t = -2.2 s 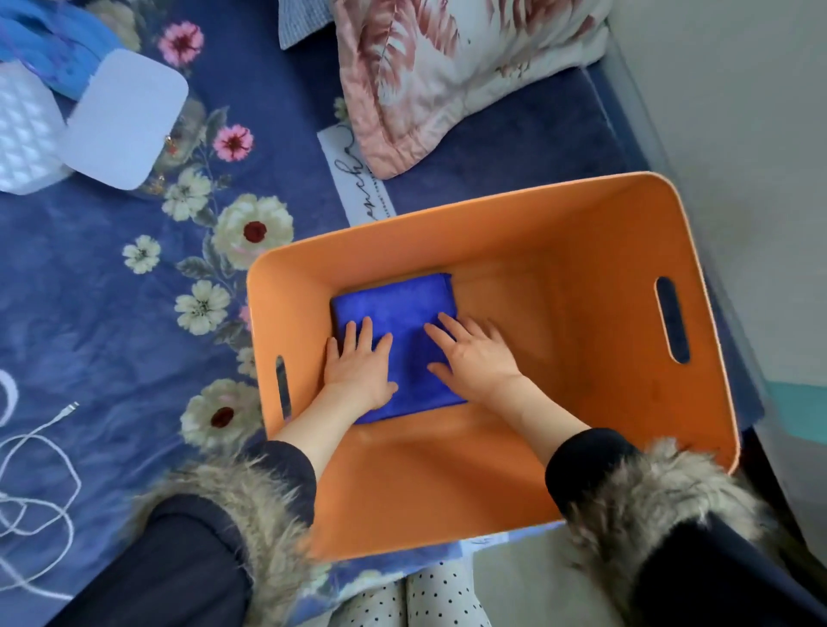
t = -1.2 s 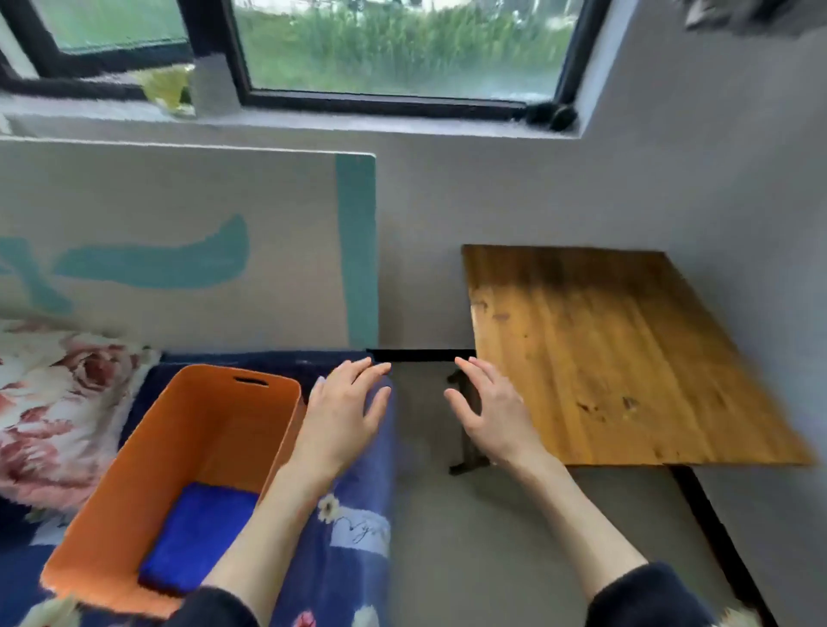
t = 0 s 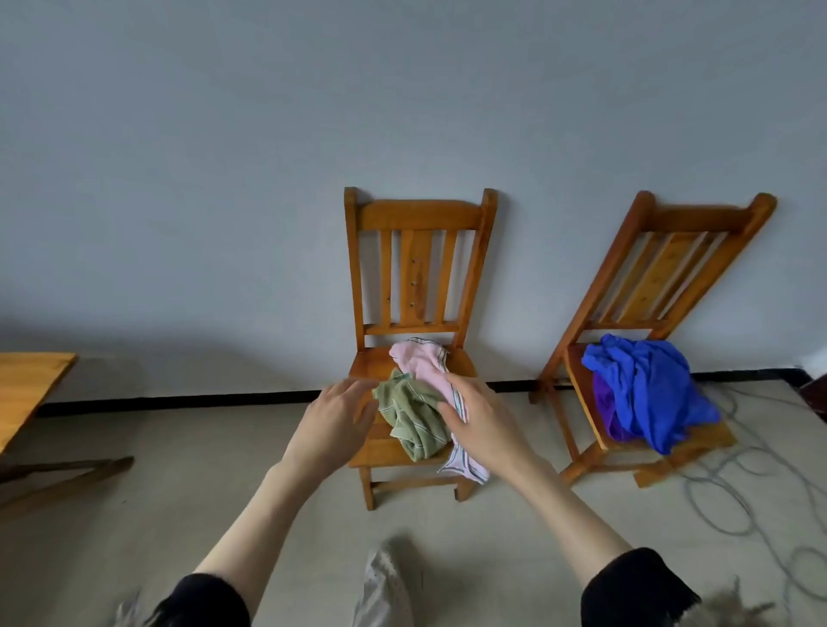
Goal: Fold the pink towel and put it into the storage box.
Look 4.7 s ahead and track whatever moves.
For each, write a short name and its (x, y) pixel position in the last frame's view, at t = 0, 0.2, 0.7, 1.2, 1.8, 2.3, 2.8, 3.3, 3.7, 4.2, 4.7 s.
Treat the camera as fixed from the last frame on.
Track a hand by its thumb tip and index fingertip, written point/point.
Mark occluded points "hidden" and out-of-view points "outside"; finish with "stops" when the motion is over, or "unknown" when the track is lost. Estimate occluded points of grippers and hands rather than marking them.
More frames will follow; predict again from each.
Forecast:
pink towel with striped border: (433, 375) (433, 375) (433, 375) (437, 379) (456, 357) (472, 285) (433, 230) (266, 293) (26, 484) outside outside
left hand: (376, 396)/(378, 377) (406, 376)/(408, 361) (421, 392)/(424, 375) (424, 427)/(427, 412) (429, 377)/(429, 380) (476, 253)/(474, 252) (390, 122)/(390, 117) (128, 235)/(123, 222) outside outside outside
right hand: (441, 401)/(441, 372) (460, 370)/(461, 352) (465, 382)/(467, 382) (454, 407)/(458, 406) (468, 347)/(462, 349) (480, 239)/(469, 239) (445, 142)/(455, 161) (274, 158)/(319, 182) (1, 317)/(26, 325) outside outside

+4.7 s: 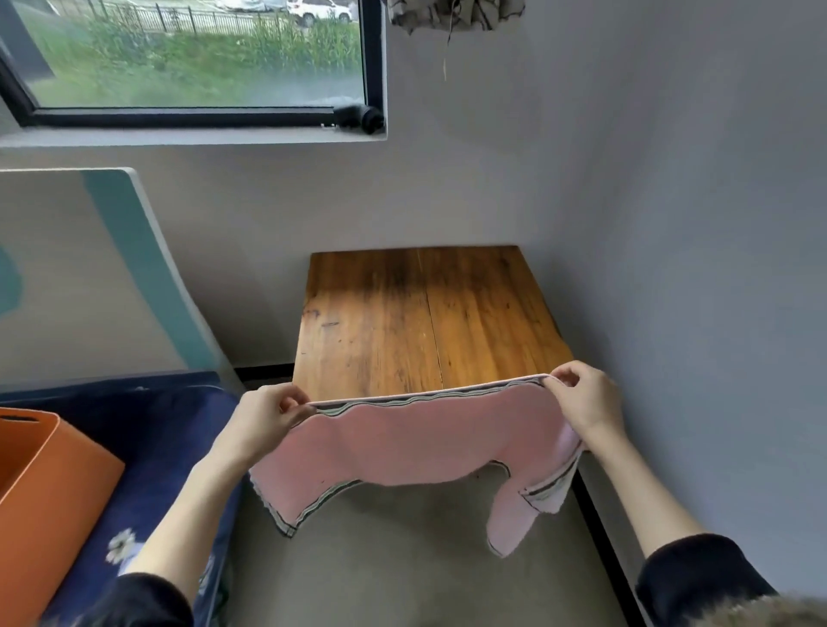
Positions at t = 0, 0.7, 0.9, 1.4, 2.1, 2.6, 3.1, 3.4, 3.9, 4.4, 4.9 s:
pink towel with striped border: (416, 442) (408, 375) (403, 372) (397, 376) (394, 373) (403, 376) (402, 375) (424, 369) (446, 371) (463, 365) (467, 368)
left hand: (314, 407)/(308, 410) (343, 306)/(337, 311) (342, 308)/(338, 310) (315, 341)/(332, 327) (323, 337)/(321, 331) (372, 351)/(374, 339) (461, 364)/(465, 350) (476, 358)/(476, 344) (495, 374)/(492, 358) (528, 376)/(538, 360) (536, 366)/(543, 355)
right hand: (547, 375)/(550, 380) (485, 295)/(489, 302) (476, 295)/(479, 301) (401, 350)/(413, 336) (389, 374)/(404, 343) (449, 364)/(456, 345) (503, 362)/(501, 363) (544, 325)/(541, 327) (527, 389)/(535, 375) (559, 402)/(566, 389) (598, 408)/(616, 409)

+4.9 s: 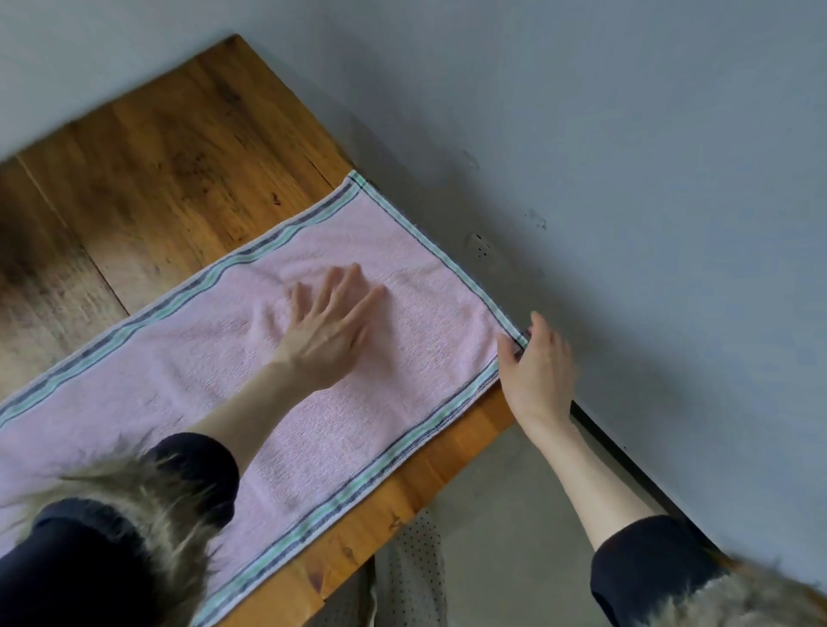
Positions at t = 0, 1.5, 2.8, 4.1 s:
pink towel with striped border: (258, 394) (298, 388) (3, 583) (131, 514)
left hand: (375, 318)/(380, 279) (354, 250)/(356, 244) outside outside
right hand: (505, 333)/(531, 312) (527, 302)/(519, 294) (356, 337)/(334, 315) outside

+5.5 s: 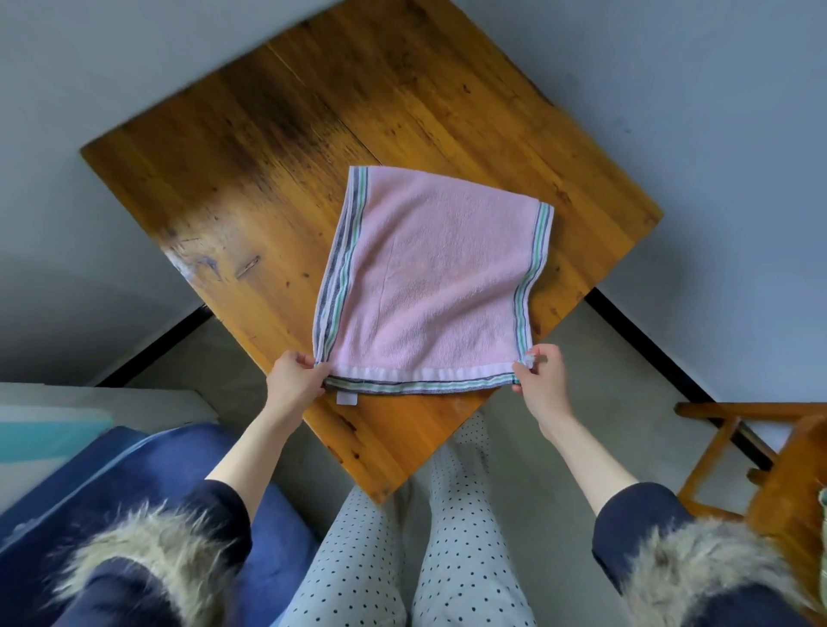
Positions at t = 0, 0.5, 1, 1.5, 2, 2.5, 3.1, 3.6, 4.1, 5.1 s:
pink towel with striped border: (437, 282) (436, 277) (481, 205) (460, 181) (432, 91) (436, 113) (407, 88) (370, 125) (357, 97) (392, 262)
left hand: (328, 361)/(314, 364) (309, 316)/(291, 318) (305, 135)/(304, 104) outside outside outside outside outside outside (259, 311)/(265, 300)
right hand: (520, 363)/(525, 352) (500, 378)/(516, 343) (682, 159)/(675, 150) (769, 9)/outside outside outside outside outside outside (535, 269)/(537, 266)

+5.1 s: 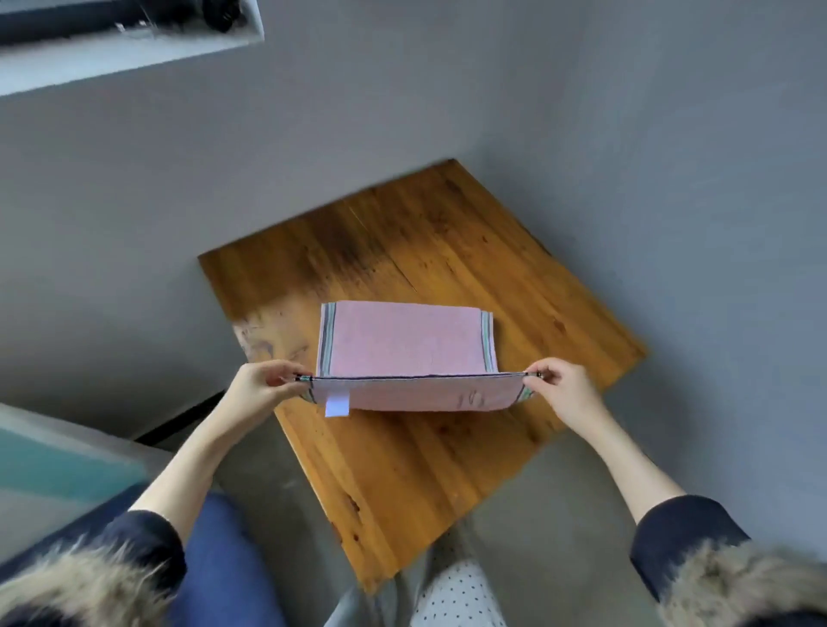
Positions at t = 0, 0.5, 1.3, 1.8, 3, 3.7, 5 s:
pink towel with striped border: (411, 362) (418, 408) (418, 382) (418, 385) (412, 362) (411, 362) (435, 334)
left hand: (306, 387)/(312, 379) (321, 436)/(326, 439) (333, 332)/(337, 331) (335, 334)/(331, 329) (372, 346)/(368, 325) (323, 379)/(314, 393) (423, 350)/(424, 338)
right hand: (524, 381)/(524, 379) (527, 423)/(528, 427) (494, 330)/(491, 333) (490, 336)/(490, 333) (462, 355)/(470, 329) (390, 393)/(397, 363) (460, 369)/(445, 362)

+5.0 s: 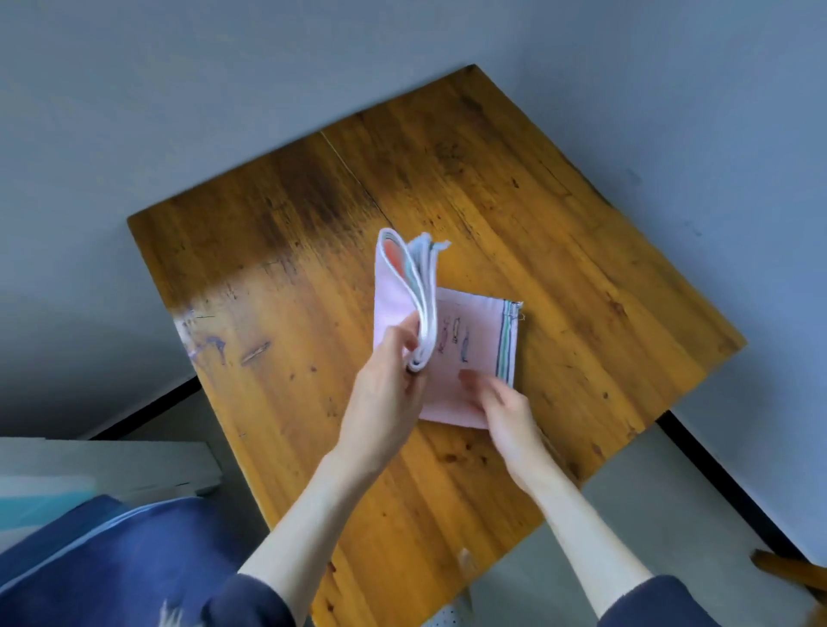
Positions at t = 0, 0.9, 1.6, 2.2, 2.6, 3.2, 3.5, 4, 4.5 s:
pink towel with striped border: (437, 336) (449, 348) (455, 350) (453, 352) (451, 383) (454, 379) (453, 381) (442, 403) (309, 531)
left hand: (417, 364)/(416, 354) (480, 400)/(481, 389) (502, 415)/(506, 415) (468, 413)/(470, 394) (441, 421)/(450, 395) (436, 348)/(430, 311) (406, 358)/(388, 349) (396, 406)/(384, 389) (236, 581)/(219, 553)
right hand: (473, 381)/(452, 373) (489, 290)/(487, 300) (505, 308)/(503, 301) (504, 361)/(491, 336) (516, 399)/(478, 359) (513, 375)/(502, 354) (493, 363)/(498, 373) (487, 377)/(479, 370) (352, 466)/(342, 456)

